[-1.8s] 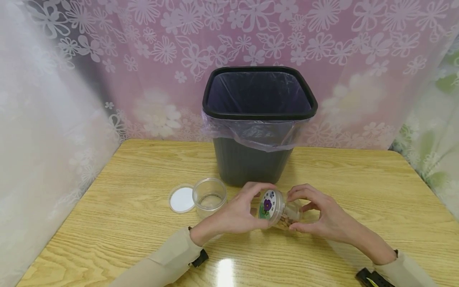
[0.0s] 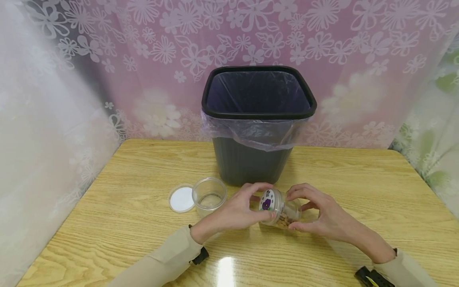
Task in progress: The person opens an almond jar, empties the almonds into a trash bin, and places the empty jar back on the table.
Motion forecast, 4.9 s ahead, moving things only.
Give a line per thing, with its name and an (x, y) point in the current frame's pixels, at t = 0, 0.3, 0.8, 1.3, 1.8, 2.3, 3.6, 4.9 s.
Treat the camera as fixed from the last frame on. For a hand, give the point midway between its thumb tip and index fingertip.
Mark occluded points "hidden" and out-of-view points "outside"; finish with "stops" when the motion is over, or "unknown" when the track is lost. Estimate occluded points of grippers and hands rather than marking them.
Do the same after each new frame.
left hand: (279, 200) (279, 198) (277, 198) (280, 206) (279, 206) (280, 202) (278, 210) (280, 205)

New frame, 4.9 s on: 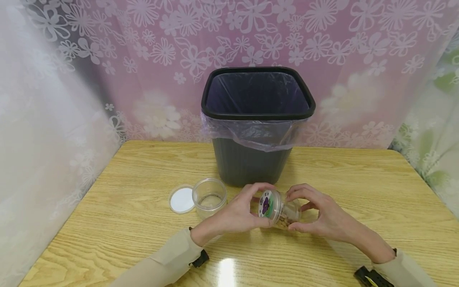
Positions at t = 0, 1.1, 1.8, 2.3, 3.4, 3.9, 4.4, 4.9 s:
clear plastic jar: (288, 213) (288, 213) (289, 213) (288, 213) (286, 211) (288, 209) (297, 208) (302, 205)
jar lid with purple and green label: (269, 206) (269, 206) (269, 207) (267, 207) (262, 208) (263, 212) (261, 217) (264, 217)
almonds: (284, 221) (284, 221) (284, 222) (283, 221) (281, 219) (280, 215) (288, 213) (294, 211)
left hand: (279, 205) (280, 203) (279, 210) (278, 207) (275, 205) (275, 209) (276, 214) (276, 217)
right hand: (292, 214) (292, 214) (292, 214) (291, 214) (291, 211) (294, 209) (302, 207) (308, 206)

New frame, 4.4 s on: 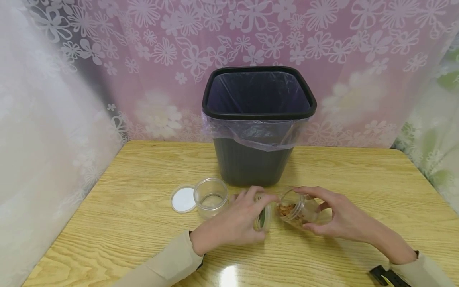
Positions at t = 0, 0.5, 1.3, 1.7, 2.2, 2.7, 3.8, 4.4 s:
clear plastic jar: (298, 208) (304, 205) (315, 199) (319, 196) (323, 190) (326, 187) (341, 174) (360, 164)
jar lid with purple and green label: (263, 217) (265, 217) (274, 222) stops
almonds: (290, 213) (296, 211) (308, 203) (311, 199) (315, 192) (318, 189) (330, 176) (347, 165)
left hand: (277, 214) (277, 216) (277, 220) (279, 220) (281, 224) (274, 220) (256, 184) (244, 161)
right hand: (304, 207) (309, 206) (323, 200) (329, 197) (338, 191) (340, 188) (356, 177) (375, 169)

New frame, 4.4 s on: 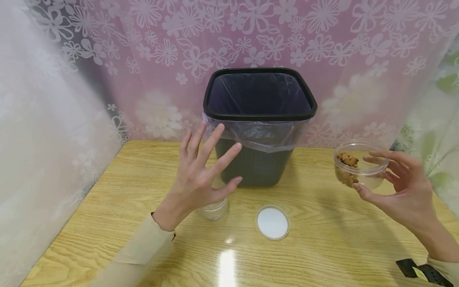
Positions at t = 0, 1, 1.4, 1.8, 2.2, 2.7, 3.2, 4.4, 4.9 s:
clear plastic jar: (360, 166) (363, 144) (363, 128) (359, 107) (354, 95) (335, 75) (327, 66) (318, 61) (314, 61)
almonds: (347, 167) (350, 146) (351, 128) (349, 108) (344, 96) (331, 82) (322, 78) (307, 79) (307, 79)
left hand: (245, 162) (242, 134) (247, 129) (251, 129) (252, 130) unknown
right hand: (375, 170) (380, 148) (379, 131) (374, 114) (362, 100) (339, 85) (327, 82) (316, 75) (314, 76)

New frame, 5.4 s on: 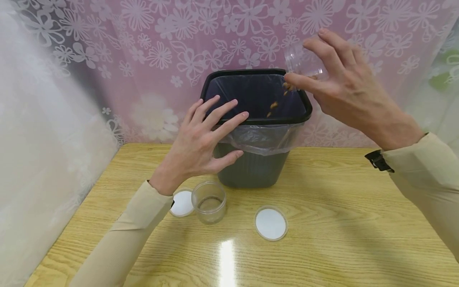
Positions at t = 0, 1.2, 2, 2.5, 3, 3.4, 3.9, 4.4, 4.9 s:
clear plastic jar: (306, 63) (298, 69) (291, 66) (284, 69) (290, 73) (300, 72) (309, 74) (321, 76) (335, 84)
right hand: (305, 80) (304, 86) (298, 81) (293, 86) (295, 83) (302, 86) (313, 90) (324, 91) (341, 100)

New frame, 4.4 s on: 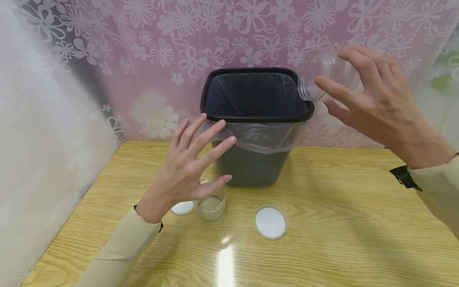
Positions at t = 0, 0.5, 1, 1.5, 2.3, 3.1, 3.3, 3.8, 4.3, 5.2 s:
clear plastic jar: (324, 75) (338, 83) (351, 98) (357, 115) (350, 143) (346, 160) (342, 164) (334, 171) (326, 179) (316, 196)
left hand: (237, 158) (235, 164) (232, 172) (229, 177) (226, 186) (225, 193) (224, 194) (225, 198) (227, 203) (228, 207)
right hand: (327, 90) (344, 99) (361, 113) (370, 129) (365, 153) (360, 171) (355, 174) (346, 181) (340, 187) (328, 201)

